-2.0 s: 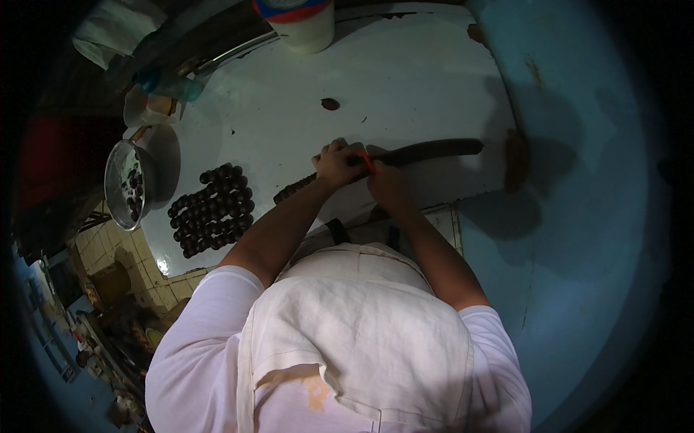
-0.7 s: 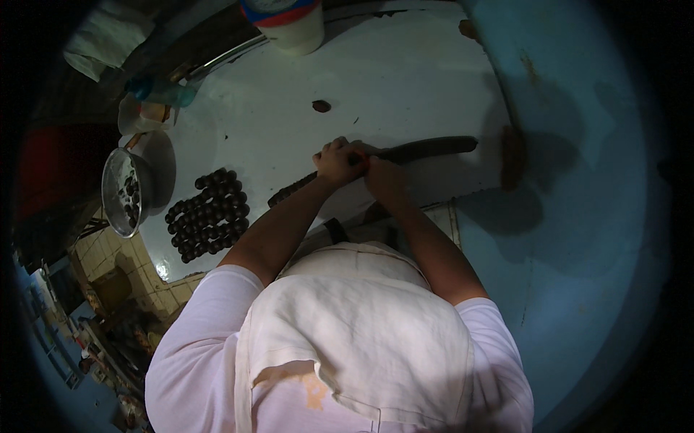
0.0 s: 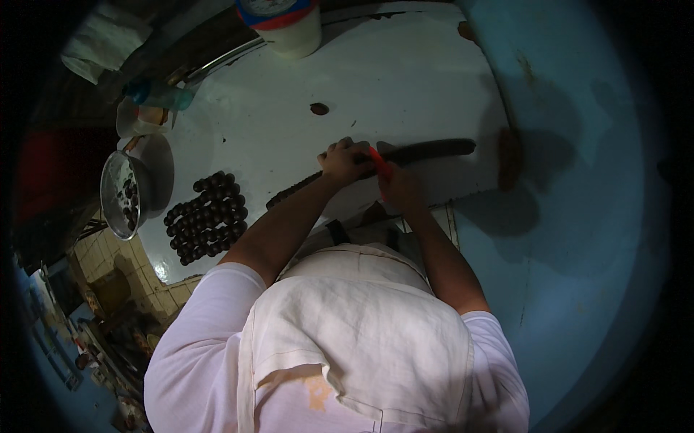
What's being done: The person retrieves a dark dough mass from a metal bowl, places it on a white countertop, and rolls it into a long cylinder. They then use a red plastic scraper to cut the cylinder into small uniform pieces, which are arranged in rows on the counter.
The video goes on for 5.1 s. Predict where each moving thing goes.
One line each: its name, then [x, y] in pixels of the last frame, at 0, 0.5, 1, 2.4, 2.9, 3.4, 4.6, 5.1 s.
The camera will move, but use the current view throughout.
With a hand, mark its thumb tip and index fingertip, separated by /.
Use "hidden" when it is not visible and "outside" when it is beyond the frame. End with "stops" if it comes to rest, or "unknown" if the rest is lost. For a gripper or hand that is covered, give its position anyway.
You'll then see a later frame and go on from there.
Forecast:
red plastic scraper: [381, 167] [369, 155] [389, 160] [393, 156] [383, 151] [398, 154] [405, 151] [399, 144]
long dark dough cylinder: [369, 165] [363, 163] [368, 160] [374, 154] stops
left hand: [374, 169]/[365, 154] [370, 169]/[359, 153] [377, 170]/[367, 155] [387, 163]/[377, 151] [383, 163]/[373, 146] [391, 160]/[382, 148] [401, 157]/[390, 144] [395, 156]/[386, 141]
right hand: [382, 176]/[386, 173] [377, 165]/[381, 164] [392, 168]/[394, 165] [397, 167]/[398, 165] [389, 161]/[391, 159] [401, 166]/[404, 166] [409, 164]/[411, 166] [405, 153]/[408, 155]

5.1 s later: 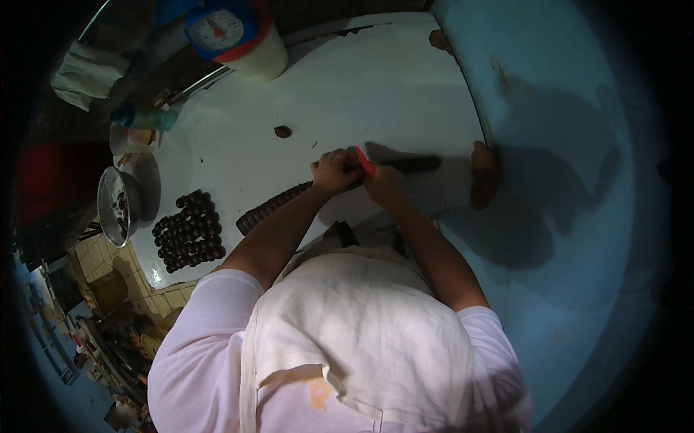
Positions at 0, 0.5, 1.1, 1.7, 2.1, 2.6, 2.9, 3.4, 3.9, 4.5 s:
red plastic scraper: [364, 162] [376, 167] [375, 160] [384, 167] [376, 161] [397, 170] [389, 164] [406, 155] [397, 163] [419, 162]
left hand: [361, 175]/[355, 159] [373, 177]/[365, 162] [371, 175]/[362, 159] [381, 173]/[372, 158] [379, 172]/[370, 156] [388, 172]/[380, 159] [388, 173]/[379, 156] [388, 171]/[381, 152] [393, 169]/[386, 152] [400, 171]/[394, 152]
right hand: [369, 171]/[374, 173] [380, 182]/[385, 181] [377, 171]/[383, 173] [387, 180]/[390, 178] [382, 172]/[386, 172] [396, 179]/[402, 177] [393, 177]/[395, 177] [403, 166]/[410, 165] [400, 177]/[402, 177] [416, 171]/[420, 169]

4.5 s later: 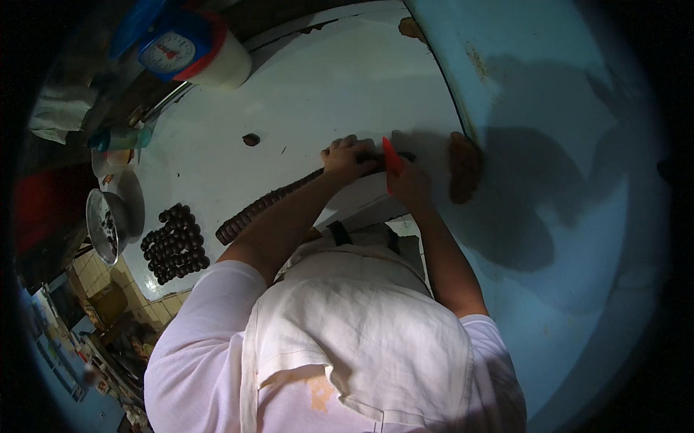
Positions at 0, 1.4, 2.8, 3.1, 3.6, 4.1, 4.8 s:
red plastic scraper: [391, 159] [390, 162] [391, 150] [431, 150] [408, 158] [401, 160] [418, 162]
left hand: [374, 168]/[367, 150] [380, 166]/[377, 150] [386, 161]/[382, 142] [393, 160]/[386, 142] [397, 161]/[390, 149] [394, 159]/[390, 141] [406, 158]/[398, 148]
right hand: [388, 169]/[393, 166] [391, 175]/[394, 173] [395, 162]/[398, 165] [429, 158]/[433, 157] [408, 164]/[416, 166] [399, 158]/[404, 160] [414, 166]/[421, 164]

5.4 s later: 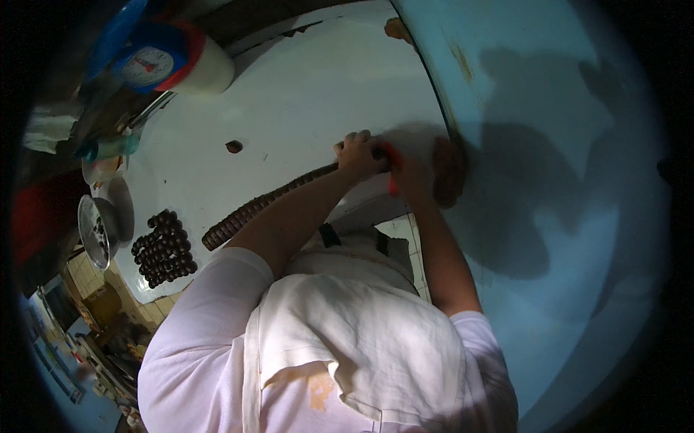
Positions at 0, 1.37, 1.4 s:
red plastic scraper: [393, 162] [316, 140] [316, 140]
long dark dough cylinder: [296, 183] [282, 198] [281, 199]
left hand: [388, 162]/[382, 144] [229, 228]/[220, 214] [229, 228]/[221, 215]
right hand: [395, 164]/[398, 164] [368, 166]/[378, 152] [366, 169]/[376, 152]

